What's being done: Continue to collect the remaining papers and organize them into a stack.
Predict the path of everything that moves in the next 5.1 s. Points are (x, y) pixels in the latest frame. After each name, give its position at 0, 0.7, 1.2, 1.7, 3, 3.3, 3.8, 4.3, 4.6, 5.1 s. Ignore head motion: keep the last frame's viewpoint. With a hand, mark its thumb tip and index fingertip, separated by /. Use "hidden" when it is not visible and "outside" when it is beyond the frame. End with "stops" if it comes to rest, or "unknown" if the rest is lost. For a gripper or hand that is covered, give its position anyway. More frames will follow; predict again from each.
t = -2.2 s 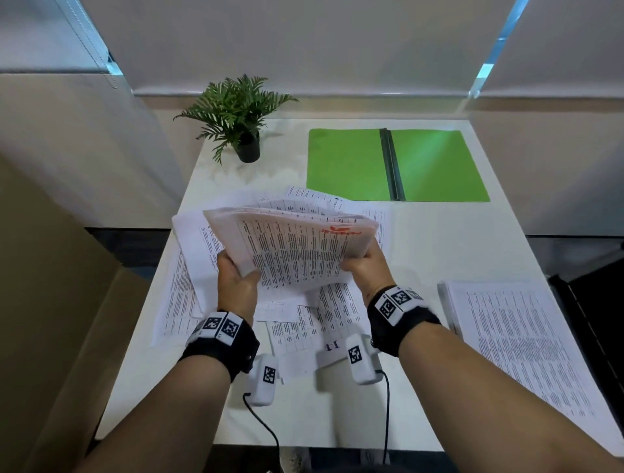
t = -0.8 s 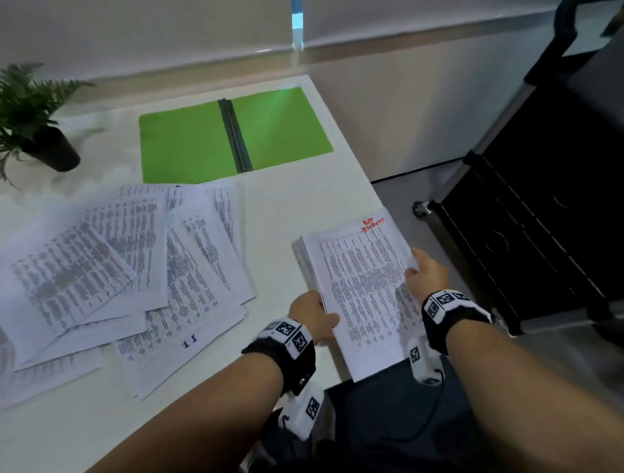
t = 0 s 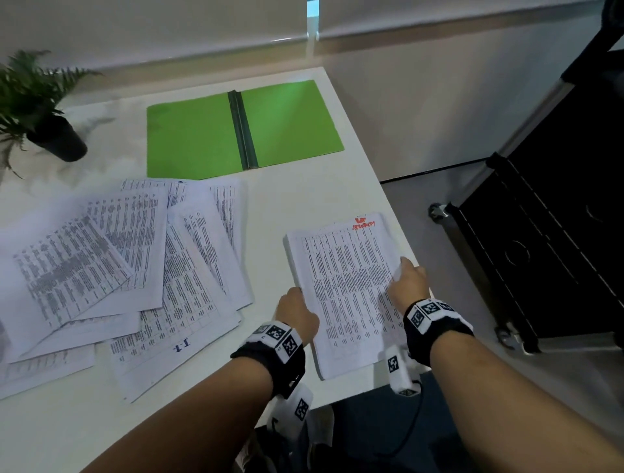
paper bundle with red writing: (348, 291) (330, 248) stops
bunch of printed sheets: (107, 268) (107, 268) (107, 268) (121, 275) (140, 272) (89, 255) (113, 268) (104, 308) (17, 265) (23, 298)
left hand: (306, 313)/(303, 301) (247, 256)/(235, 240) outside (5, 322)/outside (3, 335)/(9, 309) outside (32, 370)/(24, 336) (23, 379)/(21, 356) outside outside
right hand: (402, 286)/(401, 266) (315, 231)/(316, 212) (115, 257)/(119, 261) (146, 274)/(156, 260) (216, 246)/(216, 221) (190, 203)/(193, 200) (162, 227)/(169, 225) (141, 322)/(156, 274) (57, 287)/(22, 257) (25, 261)/outside

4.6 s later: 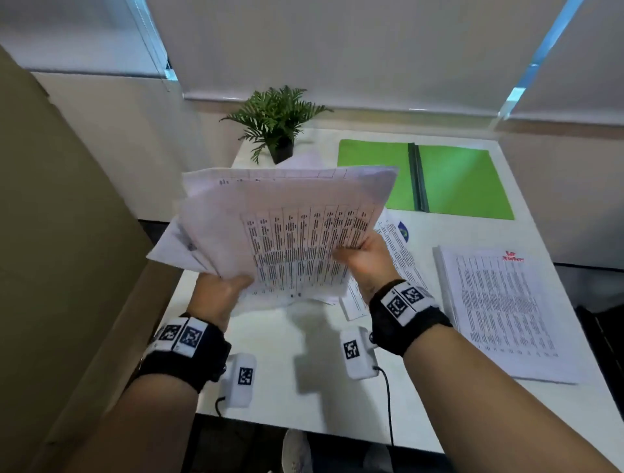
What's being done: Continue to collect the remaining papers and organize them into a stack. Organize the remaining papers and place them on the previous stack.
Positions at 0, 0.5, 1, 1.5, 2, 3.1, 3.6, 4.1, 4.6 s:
bunch of printed sheets: (288, 234) (291, 259) (285, 253) (294, 224) (340, 242) (496, 310) (500, 299) stops
sheaf of printed papers: (395, 249) (395, 249) (395, 249) (395, 249) (395, 249) (395, 249) (370, 243) (321, 230) (307, 218)
left hand: (256, 277)/(250, 268) (255, 263)/(247, 243) (255, 256)/(228, 242) (268, 250)/(251, 224) (304, 251)/(294, 229) (460, 313)/(460, 291) (357, 267)/(344, 245) (266, 252)/(229, 249) (280, 246)/(270, 231)
right hand: (332, 261)/(328, 233) (343, 238)/(340, 183) (331, 228)/(315, 211) (372, 264)/(389, 235) (393, 250)/(397, 232) (571, 333)/(550, 307) (445, 265)/(435, 258) (390, 249)/(395, 246) (347, 261)/(355, 232)

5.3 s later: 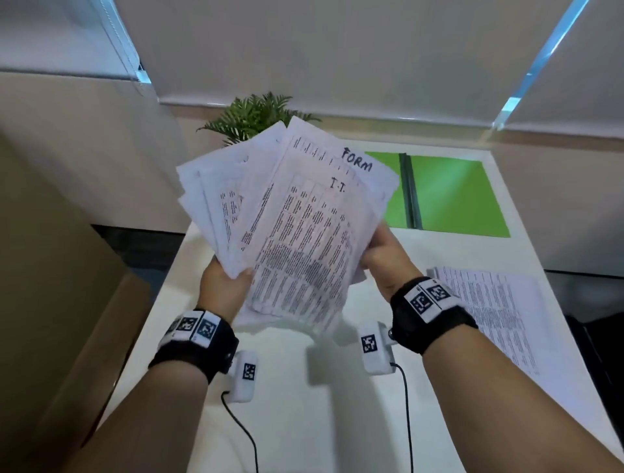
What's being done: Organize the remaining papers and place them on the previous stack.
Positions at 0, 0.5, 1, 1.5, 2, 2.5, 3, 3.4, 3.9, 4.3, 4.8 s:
sheaf of printed papers: (293, 224) (305, 269) (308, 268) (307, 319) (303, 332) (307, 319) (247, 265) (276, 280) (299, 239) (316, 314) (311, 273)
left hand: (249, 268)/(240, 254) (286, 227)/(310, 214) (271, 282)/(238, 245) (250, 280)/(221, 270) (249, 335)/(239, 342) (243, 326)/(237, 340) (149, 287)/(151, 292) (179, 273)/(183, 274) (238, 253)/(203, 227) (264, 318)/(251, 322) (268, 299)/(263, 275)
right hand: (353, 261)/(350, 213) (336, 242)/(331, 236) (344, 273)/(351, 273) (360, 305)/(372, 293) (368, 312)/(373, 303) (370, 318)/(370, 320) (340, 304)/(308, 271) (321, 296)/(313, 256) (362, 235)/(359, 227) (374, 309)/(385, 301) (354, 305)/(366, 274)

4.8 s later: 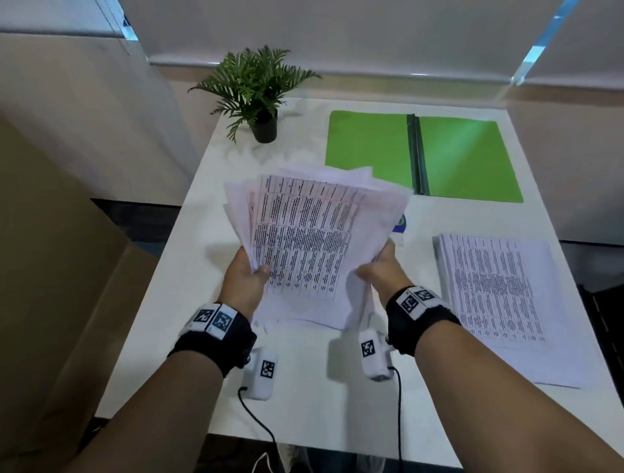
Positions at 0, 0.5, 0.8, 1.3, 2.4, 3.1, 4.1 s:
sheaf of printed papers: (314, 244) (310, 229) (306, 237) (303, 234) (507, 309) (458, 267) (395, 221)
left hand: (266, 266)/(261, 241) (262, 263)/(246, 216) (255, 227)/(244, 198) (265, 274)/(257, 242) (477, 319)/(429, 285) (414, 286)/(415, 265) (347, 219)/(349, 197)
right hand: (355, 272)/(368, 240) (369, 245)/(372, 197) (369, 220)/(370, 192) (352, 274)/(354, 249) (572, 317)/(575, 302) (519, 288)/(512, 271) (460, 204)/(495, 159)

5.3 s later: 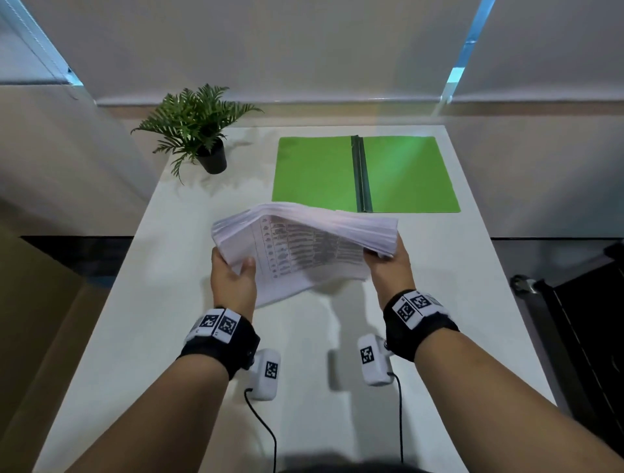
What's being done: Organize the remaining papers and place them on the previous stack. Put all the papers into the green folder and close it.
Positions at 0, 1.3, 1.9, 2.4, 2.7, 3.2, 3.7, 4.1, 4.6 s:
sheaf of printed papers: (304, 249) (318, 236) (322, 227) (317, 232) (320, 215) (386, 198) (394, 202) (377, 201) (345, 254)
green folder: (362, 174) (362, 174) (362, 174) (362, 174) (362, 174) (362, 174) (351, 174) (318, 202) (295, 268)
left hand: (250, 262)/(234, 240) (284, 237)/(269, 217) (277, 237)/(276, 221) (278, 238)/(277, 219) (286, 221)/(282, 205) (304, 206)/(297, 189) (303, 216)/(300, 210) (273, 258)/(253, 245) (213, 331)/(194, 287)
right hand: (362, 245)/(370, 228) (357, 229)/(375, 200) (307, 221)/(291, 204) (356, 218)/(372, 192) (367, 215)/(372, 208) (419, 224)/(419, 217) (427, 226)/(426, 220) (412, 223)/(412, 217) (379, 272)/(382, 265)

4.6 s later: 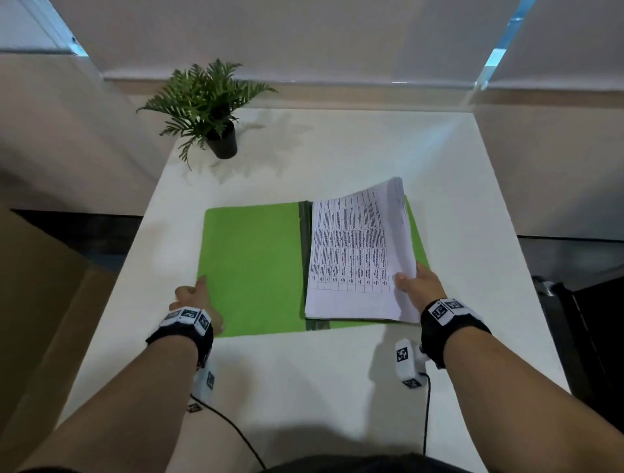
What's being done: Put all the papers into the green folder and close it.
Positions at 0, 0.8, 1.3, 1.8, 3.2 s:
sheaf of printed papers: (361, 254) (366, 262) (348, 280) (394, 294) hidden
green folder: (307, 265) (267, 317) (308, 314) (343, 299) (410, 201)
left hand: (220, 327)/(201, 279) (214, 260)/(230, 224) (294, 277)/(313, 230) (316, 275)/(318, 265) (355, 259)/(355, 231)
right hand: (397, 276)/(400, 267) (405, 289)/(405, 286) (382, 306)/(386, 301) (421, 280)/(409, 297) (447, 257)/(443, 237)

